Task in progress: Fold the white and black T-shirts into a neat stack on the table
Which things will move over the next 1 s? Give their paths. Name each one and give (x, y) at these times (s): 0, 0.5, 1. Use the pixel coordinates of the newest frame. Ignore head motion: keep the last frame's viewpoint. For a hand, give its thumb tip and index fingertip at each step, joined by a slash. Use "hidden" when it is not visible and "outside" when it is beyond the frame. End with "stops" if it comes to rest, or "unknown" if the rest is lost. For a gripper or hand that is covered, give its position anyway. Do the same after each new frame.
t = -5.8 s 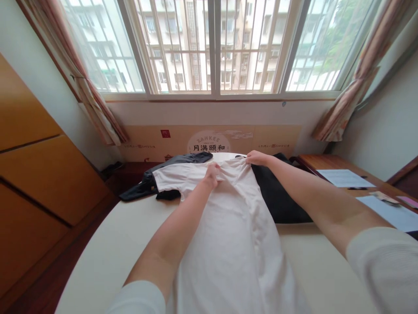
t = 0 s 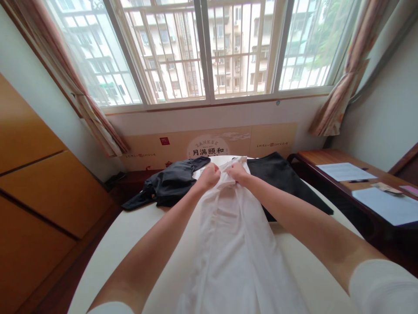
left hand: (219, 171)/(220, 170) (214, 176)/(213, 170) (215, 175)/(207, 170)
right hand: (225, 172)/(226, 170) (233, 167)/(231, 168) (238, 169)/(238, 167)

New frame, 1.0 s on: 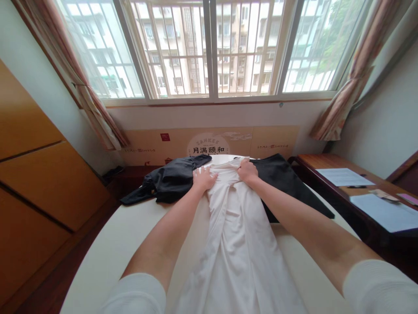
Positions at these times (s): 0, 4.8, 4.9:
right hand: (240, 168)/(240, 167) (234, 171)/(237, 173) (231, 177)/(235, 175)

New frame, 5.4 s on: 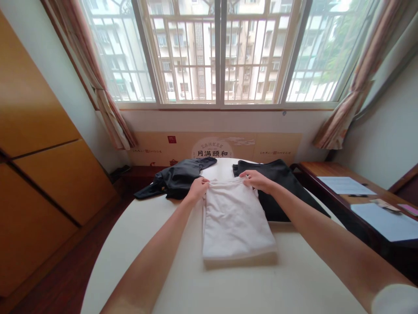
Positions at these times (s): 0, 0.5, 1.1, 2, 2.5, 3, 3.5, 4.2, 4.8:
white T-shirt: (235, 218) (233, 215) (232, 218) (240, 220) (240, 216) (289, 178) (291, 182) (281, 186) (277, 184)
left hand: (209, 186)/(210, 184) (207, 182)/(206, 183) (228, 194)/(230, 187) (214, 195)/(208, 195) (221, 187)/(219, 189) (252, 164)/(254, 162) unknown
right hand: (244, 184)/(238, 179) (245, 177)/(244, 176) (231, 204)/(233, 191) (249, 191)/(251, 184) (237, 186)/(238, 186) (280, 160)/(276, 159) (286, 161)/(283, 158) (269, 177)/(269, 171) (253, 174)/(251, 169)

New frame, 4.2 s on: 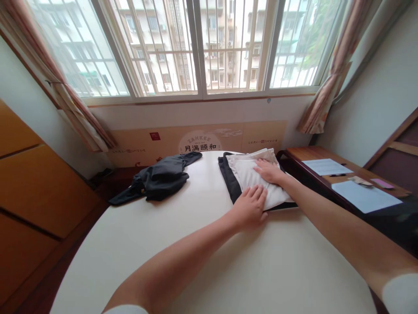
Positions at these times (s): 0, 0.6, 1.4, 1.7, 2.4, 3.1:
left hand: (270, 208)/(268, 189) (269, 215)/(263, 193) (269, 216)/(264, 195) (268, 216)/(265, 198) (268, 217)/(262, 193) (256, 198)/(250, 181)
right hand: (255, 167)/(254, 161) (238, 166)/(237, 161) (230, 176)/(227, 167) (224, 169)/(223, 162) unknown

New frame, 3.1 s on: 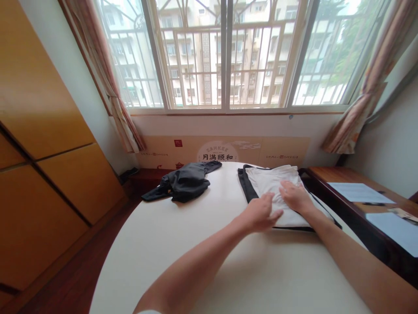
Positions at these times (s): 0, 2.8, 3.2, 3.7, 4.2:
black Nike T-shirt: (189, 182) (228, 224) (249, 212) (246, 210) (239, 212)
left hand: (279, 211)/(273, 194) (203, 193)/(206, 189) (190, 178)/(187, 182) (186, 174)/(185, 178) (177, 190)/(176, 192)
right hand: (281, 188)/(278, 183) (252, 194)/(249, 197) (272, 183)/(270, 187) (279, 203)/(273, 200) (286, 196)/(279, 192)

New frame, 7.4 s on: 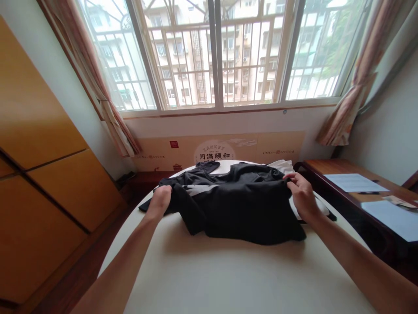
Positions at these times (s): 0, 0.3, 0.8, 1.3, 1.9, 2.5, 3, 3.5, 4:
black Nike T-shirt: (235, 202) (238, 207) (237, 213) (229, 234) stops
left hand: (170, 187)/(171, 188) (197, 225)/(214, 212) (196, 243)/(198, 244) (118, 279)/(163, 263) (179, 199)/(177, 190) stops
right hand: (285, 181)/(283, 179) (279, 190)/(271, 182) (260, 202)/(257, 192) (268, 229)/(266, 229) (281, 267)/(268, 250) (275, 266)/(269, 250) (272, 266)/(269, 250) stops

